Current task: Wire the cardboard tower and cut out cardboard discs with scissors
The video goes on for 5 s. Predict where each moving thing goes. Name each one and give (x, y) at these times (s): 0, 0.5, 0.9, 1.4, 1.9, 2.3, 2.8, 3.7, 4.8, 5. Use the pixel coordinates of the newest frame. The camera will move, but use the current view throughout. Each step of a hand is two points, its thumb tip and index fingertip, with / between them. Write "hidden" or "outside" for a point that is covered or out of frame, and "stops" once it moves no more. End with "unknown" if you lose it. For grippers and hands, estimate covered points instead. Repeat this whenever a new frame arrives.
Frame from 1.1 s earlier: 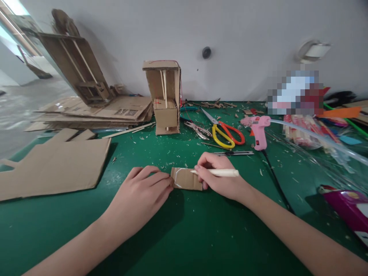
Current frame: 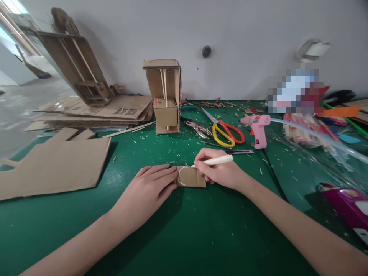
white marker pen: (214, 161) (215, 163) (214, 166) (213, 168) (218, 168) (221, 173) (217, 173) (220, 175) (217, 178) (227, 164)
left hand: (174, 185)/(180, 175) (175, 184)/(181, 174) (175, 184)/(181, 175) (174, 184)/(181, 174) (175, 185)/(181, 174) (172, 184)/(178, 178) (173, 185)/(178, 179) (177, 188)/(176, 183) stops
right hand: (195, 164)/(197, 167) (195, 165)/(199, 168) (195, 162)/(201, 168) (195, 166)/(201, 170) (200, 167)/(207, 172) (200, 167)/(206, 174) (199, 170)/(206, 174) (200, 169)/(207, 176) (198, 178)/(206, 184) (205, 155)/(209, 163)

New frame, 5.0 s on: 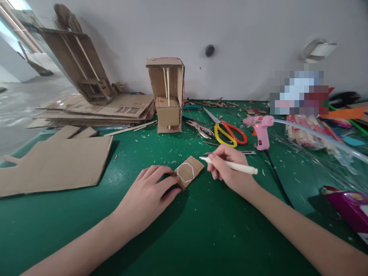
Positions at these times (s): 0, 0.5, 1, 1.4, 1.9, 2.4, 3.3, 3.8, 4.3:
white marker pen: (231, 165) (217, 168) (217, 170) (213, 167) (213, 167) (217, 168) (221, 168) (220, 170) (216, 168)
left hand: (177, 188)/(179, 184) (184, 191)/(176, 147) (188, 186)/(185, 151) (188, 186)/(187, 157) stops
right hand: (208, 156)/(212, 163) (199, 166)/(202, 169) (199, 167)/(202, 171) (197, 165)/(199, 168) (197, 166)/(201, 169) (200, 165)/(202, 168) (202, 165)/(205, 169) (201, 168)/(205, 172) (198, 165)/(200, 168)

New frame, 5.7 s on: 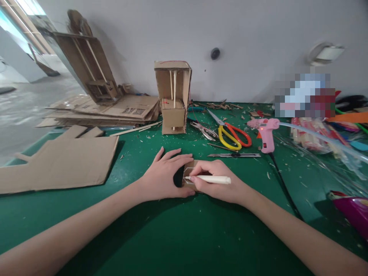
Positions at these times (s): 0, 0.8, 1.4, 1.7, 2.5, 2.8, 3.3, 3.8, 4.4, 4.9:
small cardboard piece with white outline: (189, 174) (180, 153) (184, 158) (185, 159) (189, 161) stops
white marker pen: (210, 179) (218, 153) (219, 176) (214, 178) (206, 183) (205, 182) (207, 180) (206, 184) stops
left hand: (194, 193)/(195, 162) (181, 166)/(175, 137) (184, 173)/(182, 142) (185, 175)/(184, 141) (187, 177)/(188, 148) stops
right hand: (195, 181)/(195, 184) (208, 153)/(209, 144) (199, 170)/(198, 170) (198, 173)/(196, 168) (191, 175)/(191, 175) (190, 176)/(189, 175) (194, 172)/(194, 171) (191, 176)/(189, 177) stops

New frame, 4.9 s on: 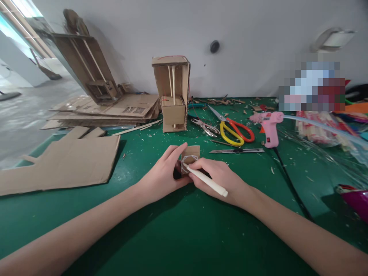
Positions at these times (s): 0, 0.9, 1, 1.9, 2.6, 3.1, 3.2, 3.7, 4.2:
small cardboard piece with white outline: (190, 159) (190, 159) (190, 159) (191, 159) (191, 159) (191, 159) (191, 159) (191, 160) (190, 167)
white marker pen: (208, 181) (209, 183) (209, 183) (210, 184) (210, 185) (211, 185) (212, 184) (218, 183) (224, 180)
left hand: (189, 175)/(189, 146) (190, 175)/(190, 145) (190, 175)/(189, 145) (190, 176)/(190, 144) (190, 177)/(190, 145) (190, 177)/(190, 145) (191, 177)/(190, 145) (191, 176)/(190, 144) (198, 190)/(182, 153)
right hand: (193, 174)/(189, 172) (194, 176)/(191, 176) (194, 175)/(191, 176) (194, 176)/(192, 176) (195, 177)/(194, 179) (197, 178)/(195, 178) (197, 178)/(195, 178) (201, 179)/(202, 179) (206, 172)/(207, 172)

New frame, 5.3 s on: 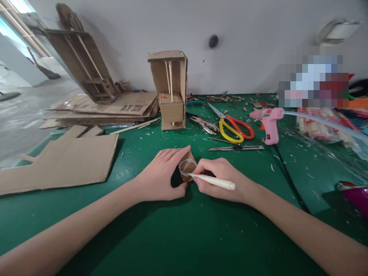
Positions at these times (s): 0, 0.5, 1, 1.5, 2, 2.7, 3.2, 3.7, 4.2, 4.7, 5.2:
white marker pen: (214, 181) (218, 178) (218, 178) (223, 176) (220, 177) (221, 175) (224, 169) (222, 172) (223, 170) (221, 166) (222, 166)
right hand: (199, 181)/(198, 181) (203, 180)/(206, 180) (204, 180)/(205, 180) (206, 176)/(208, 176) (206, 177)/(208, 178) (206, 176)/(208, 178) (207, 170)/(210, 172) (207, 175)/(208, 176) (207, 170)/(209, 172) (205, 170)/(206, 170) (205, 167)/(207, 168)

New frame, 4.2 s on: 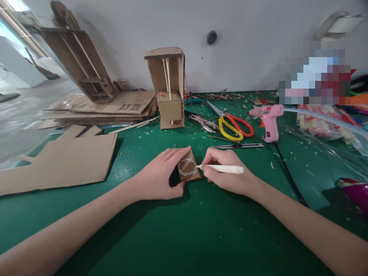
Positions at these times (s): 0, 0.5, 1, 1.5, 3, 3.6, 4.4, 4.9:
white marker pen: (222, 168) (220, 164) (221, 164) (219, 163) (212, 168) (211, 166) (215, 166) (208, 177)
left hand: (180, 183)/(192, 149) (180, 183)/(192, 150) (179, 184)/(193, 149) (177, 185)/(193, 150) (176, 187)/(192, 149) (175, 187)/(193, 147) (180, 186)/(187, 138) (181, 186)/(187, 140)
right hand: (205, 169)/(208, 171) (204, 168)/(205, 169) (203, 165)/(206, 166) (203, 169)/(204, 169) (196, 169)/(198, 170) (196, 168)/(198, 169) (197, 166)/(202, 165) (194, 179)/(196, 180)

